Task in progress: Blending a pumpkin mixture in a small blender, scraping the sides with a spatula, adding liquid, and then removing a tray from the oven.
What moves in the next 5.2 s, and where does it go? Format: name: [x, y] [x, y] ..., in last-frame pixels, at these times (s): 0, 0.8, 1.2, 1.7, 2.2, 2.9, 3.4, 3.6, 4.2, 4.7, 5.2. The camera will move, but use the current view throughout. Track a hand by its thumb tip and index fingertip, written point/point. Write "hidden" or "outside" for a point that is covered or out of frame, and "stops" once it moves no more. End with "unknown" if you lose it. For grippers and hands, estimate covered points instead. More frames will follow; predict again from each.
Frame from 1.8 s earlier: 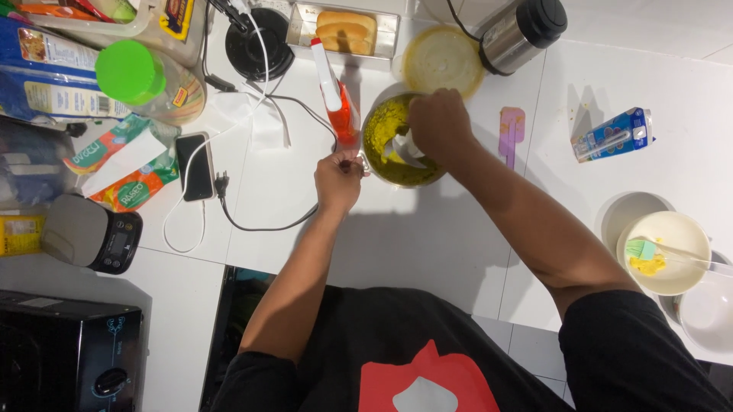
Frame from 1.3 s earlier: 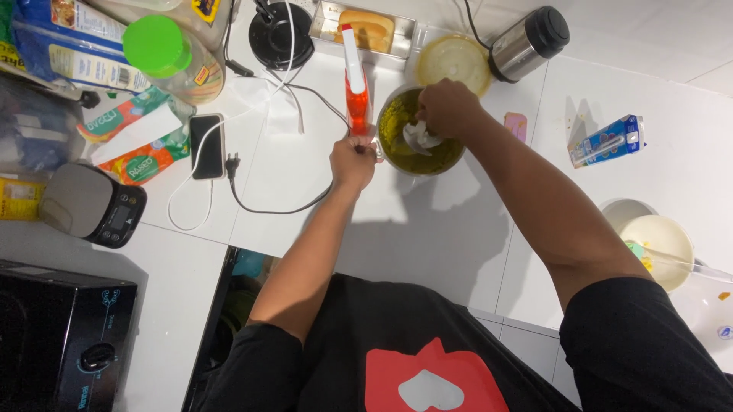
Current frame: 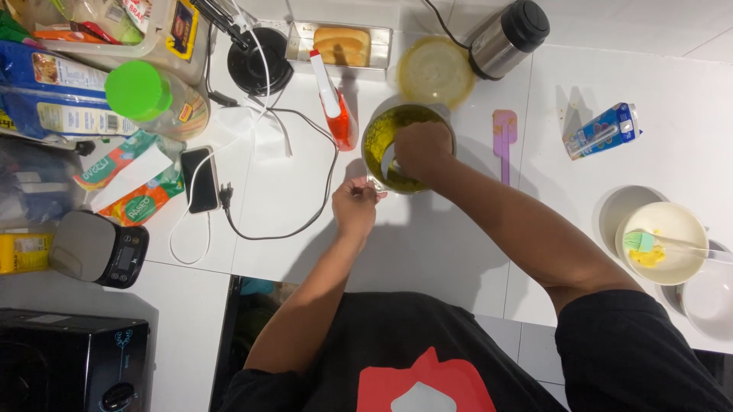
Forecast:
steel blender bowl: [408, 149] [399, 151] [400, 150] [396, 150] [382, 150] [381, 147] [385, 149] [389, 150] [392, 151] stops
purple silicone spatula: [504, 142] [504, 139] [508, 139] [525, 133] [384, 134] [402, 179] [406, 156] [401, 191] [381, 181] [380, 177] [374, 158]
left hand: [372, 185]/[376, 182] [346, 158]/[351, 148] [345, 153]/[349, 145] [345, 156]/[347, 151] [340, 153]/[345, 153] [341, 169]/[346, 173] [343, 172]/[349, 177] [347, 178]/[353, 184] [350, 181]/[355, 187] [353, 183]/[356, 188] [355, 186]/[358, 188]
right hand: [405, 152]/[415, 165] [498, 165]/[510, 165] [516, 158]/[518, 153] [532, 155]/[528, 150] [402, 115]/[405, 129] [411, 163]/[419, 179] [419, 157]/[421, 166] [401, 185]/[412, 192] [397, 178]/[400, 193] [401, 171]/[401, 186] [392, 155]/[391, 167]

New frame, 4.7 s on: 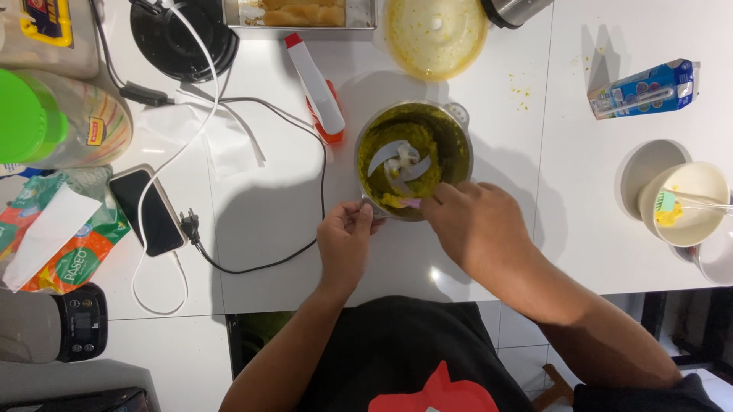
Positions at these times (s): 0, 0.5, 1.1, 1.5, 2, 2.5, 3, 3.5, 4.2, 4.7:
steel blender bowl: [413, 160] [408, 159] [400, 159] [400, 153] [400, 152] [413, 150] [417, 155] [416, 158] [418, 155] [416, 152]
purple silicone spatula: [408, 203] [392, 180] [380, 153] [408, 146] [430, 164] [438, 176] [428, 170] [448, 183] [452, 178] [458, 158]
right hand: [442, 200]/[443, 218] [428, 182]/[426, 195] [418, 139]/[429, 153] [443, 143]/[456, 150] [473, 173]/[486, 191] [484, 191]/[488, 223] [445, 165]/[457, 181] [470, 200]/[470, 207] [475, 228]/[476, 228] [479, 220]/[481, 226]

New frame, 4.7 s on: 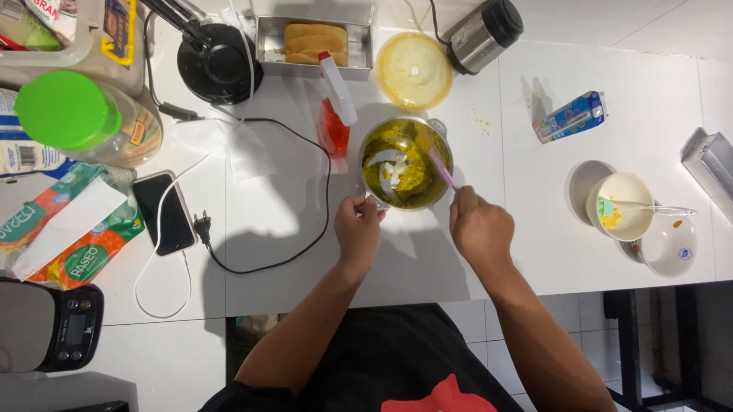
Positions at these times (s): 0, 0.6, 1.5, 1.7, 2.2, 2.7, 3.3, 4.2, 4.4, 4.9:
steel blender bowl: [405, 162] [399, 163] stops
purple silicone spatula: [440, 167] [430, 169] [497, 112] stops
clear round blender lid: [413, 71] [413, 71] [413, 71] [413, 71] [427, 64] [445, 70] [467, 157] [408, 161] stops
left hand: [373, 199]/[369, 201] [370, 199]/[371, 202] [359, 201]/[362, 202] [359, 211]/[361, 211] [352, 236]/[353, 234] [360, 236]/[361, 234] [391, 149]/[403, 165] [370, 206]/[381, 216] [370, 203]/[380, 218] [371, 193]/[375, 193]
right hand: [462, 202]/[464, 208] [466, 205]/[469, 216] [504, 138]/[525, 110] [460, 103]/[459, 80] [451, 86]/[454, 77] [487, 51]/[479, 44] [508, 196]/[509, 198] [458, 132]/[450, 137] [451, 133]/[444, 135] [454, 132]/[450, 144]

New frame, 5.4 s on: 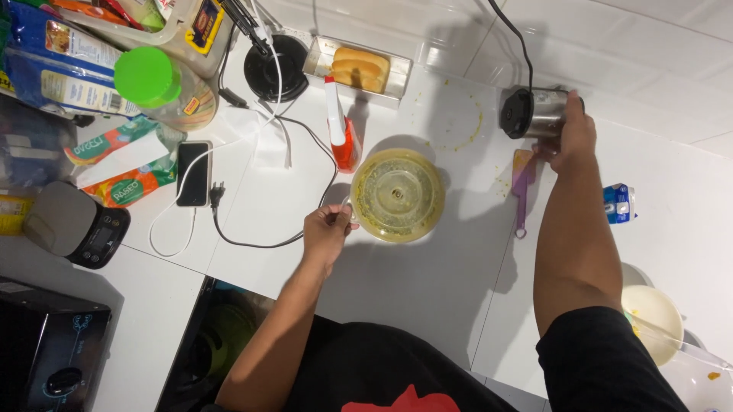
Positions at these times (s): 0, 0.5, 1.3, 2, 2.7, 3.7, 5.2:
steel blender bowl: [397, 199] [401, 200] [402, 202] [409, 200] [417, 203] stops
steel and black blender motor: [542, 113] [503, 117] [373, 201] [377, 197] [381, 201] [383, 196] [391, 192]
left hand: [348, 208]/[352, 209] [348, 206]/[353, 210] [345, 214]/[348, 210] [353, 215]/[355, 213] [360, 216]/[364, 221] [359, 212]/[359, 210] [362, 211]/[361, 208]
right hand: [566, 93]/[582, 113] [492, 116]/[531, 80] [365, 219]/[393, 156] [381, 223]/[391, 161] [359, 157]/[377, 139] [361, 162]/[376, 140] [391, 164]/[395, 165]

